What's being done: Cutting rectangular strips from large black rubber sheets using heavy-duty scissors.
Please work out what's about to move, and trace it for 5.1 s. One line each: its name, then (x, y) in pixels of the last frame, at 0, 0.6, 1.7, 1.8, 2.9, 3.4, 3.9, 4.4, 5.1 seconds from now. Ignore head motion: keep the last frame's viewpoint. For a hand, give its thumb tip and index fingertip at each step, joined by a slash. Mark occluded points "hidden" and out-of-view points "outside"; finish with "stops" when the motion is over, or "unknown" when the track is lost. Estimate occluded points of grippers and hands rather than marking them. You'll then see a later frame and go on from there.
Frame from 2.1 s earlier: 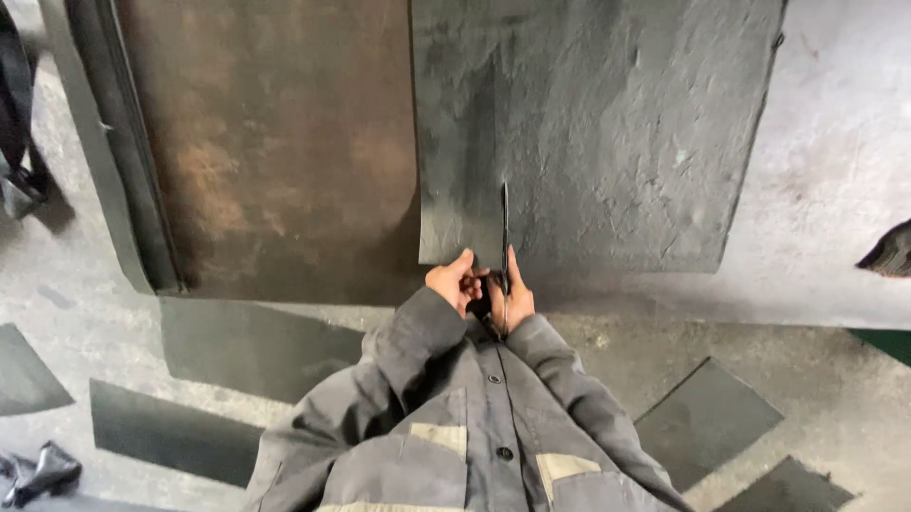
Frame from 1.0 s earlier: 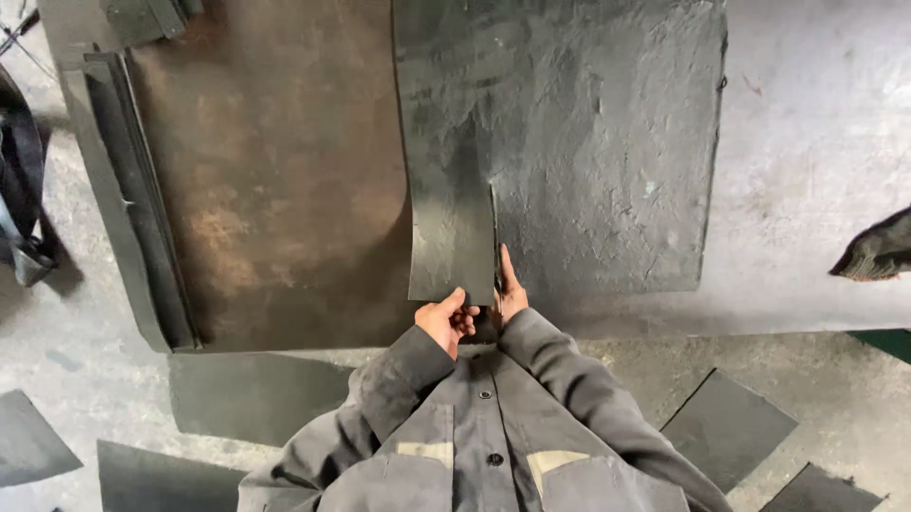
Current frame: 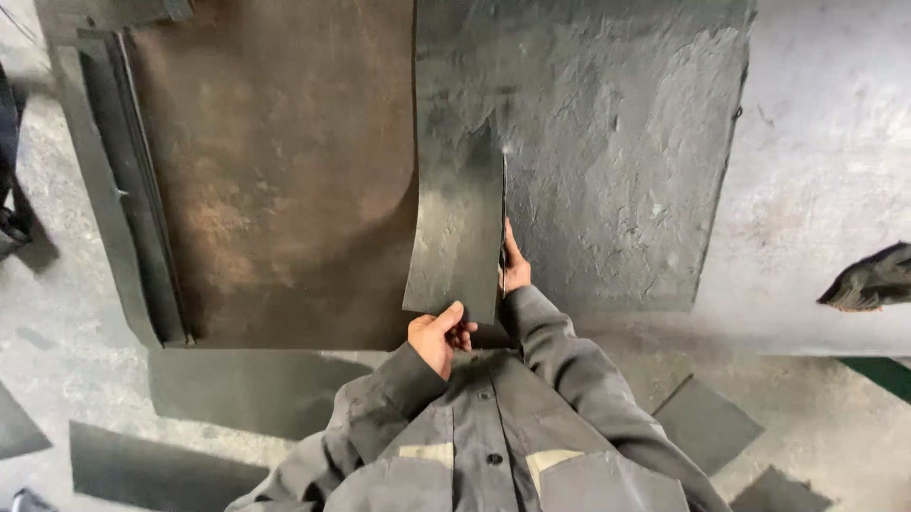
heavy-duty scissors: (504, 230) (511, 181) (519, 149) (516, 150) (511, 112) (501, 133) (509, 82) (482, 122) (557, 347)
black rubber strip: (460, 164) (449, 129) (469, 106) (473, 97) (471, 75) (462, 88) (326, 84) (256, 247) (347, 244)
left hand: (455, 308)/(461, 326) (449, 306)/(455, 326) (441, 314)/(448, 333) (442, 315)/(447, 334) (426, 321)/(433, 339) (410, 317)/(419, 331) (390, 333)/(397, 349) (316, 350)/(325, 355) (386, 319)/(397, 325)
right hand: (485, 255)/(507, 223) (498, 213)/(509, 180) (506, 181)/(517, 142) (505, 177)/(516, 142) (498, 138)/(516, 110) (490, 151)/(510, 125) (502, 121)/(509, 77) (471, 143)/(484, 114) (541, 361)/(550, 338)

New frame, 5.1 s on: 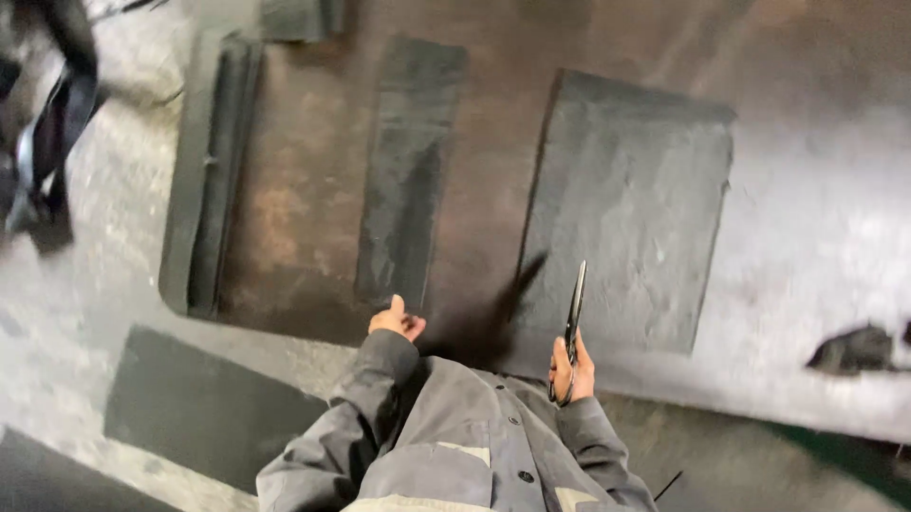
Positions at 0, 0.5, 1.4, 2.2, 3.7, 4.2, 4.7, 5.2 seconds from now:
heavy-duty scissors: (572, 330) (578, 432) (560, 395) (556, 384) (552, 367) (564, 355) (556, 347) (559, 340)
large black rubber sheet: (626, 210) (608, 234) (592, 254) (589, 254) (586, 255) (596, 251) (599, 253) (612, 248)
black rubber strip: (406, 174) (478, 235) stops
left hand: (402, 294)/(411, 304) (525, 328)/(511, 322) (537, 338)/(537, 342) (531, 340)/(527, 345) (519, 352)/(521, 365) (521, 366)/(521, 380) stops
right hand: (557, 340)/(565, 323) (571, 450)/(575, 423) (549, 415)/(557, 389) (548, 399)/(554, 377) (543, 384)/(561, 358) (543, 381)/(562, 350) (538, 370)/(562, 339) (545, 364)/(565, 331)

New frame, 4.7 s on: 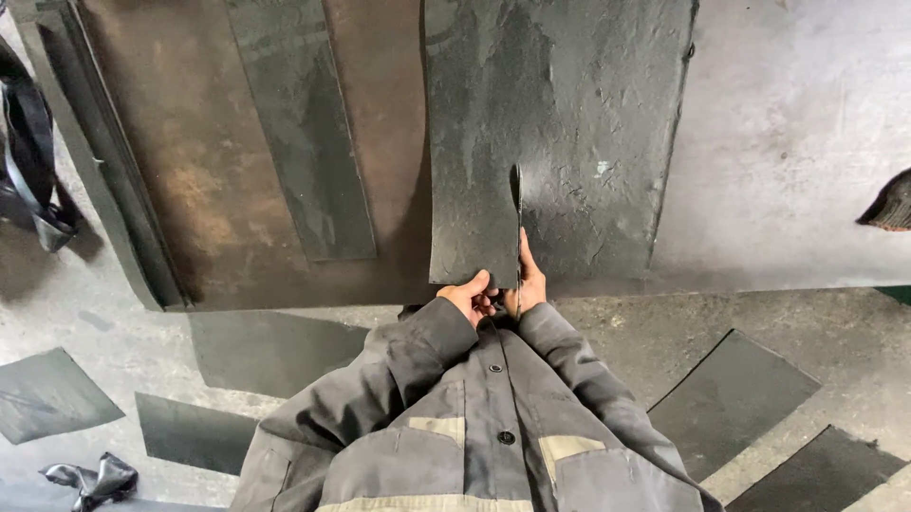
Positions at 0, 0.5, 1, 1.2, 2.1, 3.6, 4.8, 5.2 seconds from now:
heavy-duty scissors: (518, 239) (523, 231) (524, 200) (522, 201) (531, 165) (546, 127) (566, 75) (566, 48)
large black rubber sheet: (562, 117) (576, 105) (589, 106) (593, 100) (630, 116) stops
black rubber strip: hidden (468, 129) (464, 123) (463, 121) (473, 119) (522, 115) (537, 125) (514, 106)
left hand: (483, 273)/(487, 285) (481, 268)/(486, 281) (480, 274)/(485, 289) (479, 276)/(485, 291) (477, 282)/(483, 299) (459, 286)/(464, 300) (452, 310)/(455, 326) (446, 326)/(444, 346)
right hand: (502, 269)/(523, 228) (511, 260)/(527, 218) (505, 228)/(527, 192) (504, 230)/(526, 194) (512, 189)/(534, 153) (532, 153)/(556, 117) (551, 97)/(575, 61) (552, 75)/(570, 41)

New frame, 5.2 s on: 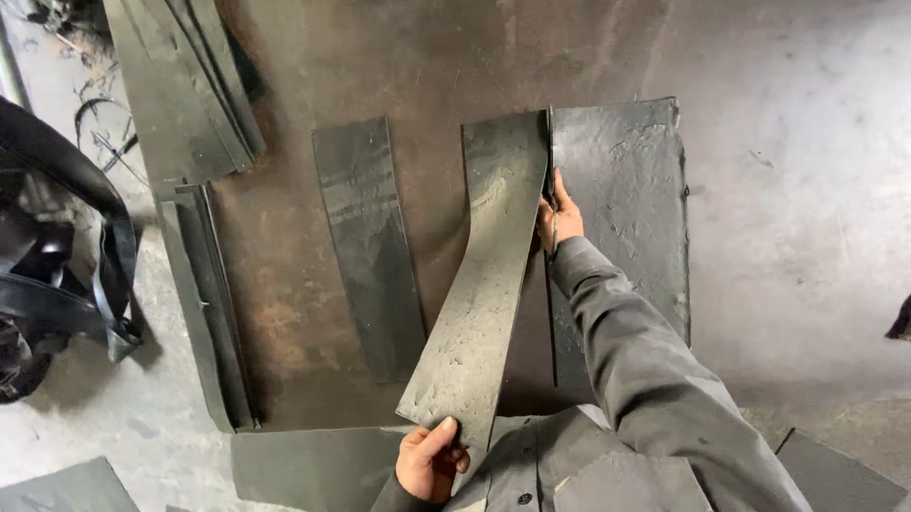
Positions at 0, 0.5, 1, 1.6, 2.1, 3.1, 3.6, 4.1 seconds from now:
heavy-duty scissors: (549, 178) (545, 176) (510, 371) (411, 245) (623, 330) (548, 397) (537, 346) (537, 344)
large black rubber sheet: (622, 230) (622, 230) (622, 230) (622, 230) (622, 230) (515, 196) (520, 209) (519, 210)
black rubber strip: (491, 270) (449, 297) (243, 491) (320, 283) (312, 278) stops
left hand: (448, 421)/(445, 440) (444, 412)/(446, 424) (362, 499)/(370, 472) (366, 387)/(373, 394) (446, 365)/(448, 366) (492, 297)/(504, 295) (505, 304)/(513, 304) (504, 308)/(499, 310)
right hand: (538, 199)/(552, 172) (531, 199)/(543, 173) (502, 369)/(501, 364) (395, 258)/(399, 236) (603, 337)/(621, 321) (543, 415)/(545, 394) (527, 371)/(531, 350) (527, 368)/(532, 345)

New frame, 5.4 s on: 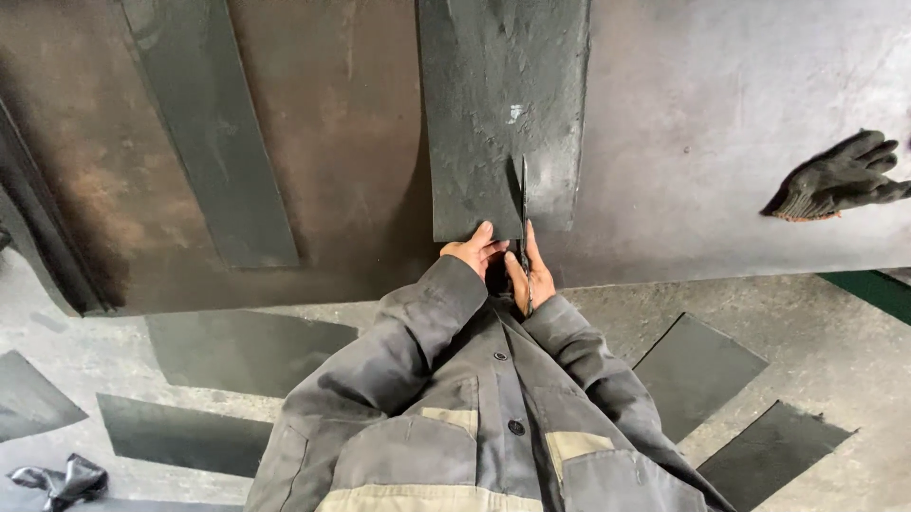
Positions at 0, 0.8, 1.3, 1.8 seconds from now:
large black rubber sheet: (504, 92) (535, 90) (536, 97) (537, 97)
left hand: (487, 227)/(493, 230) (485, 227)/(491, 233) (488, 249)/(496, 263) (485, 252)/(491, 265)

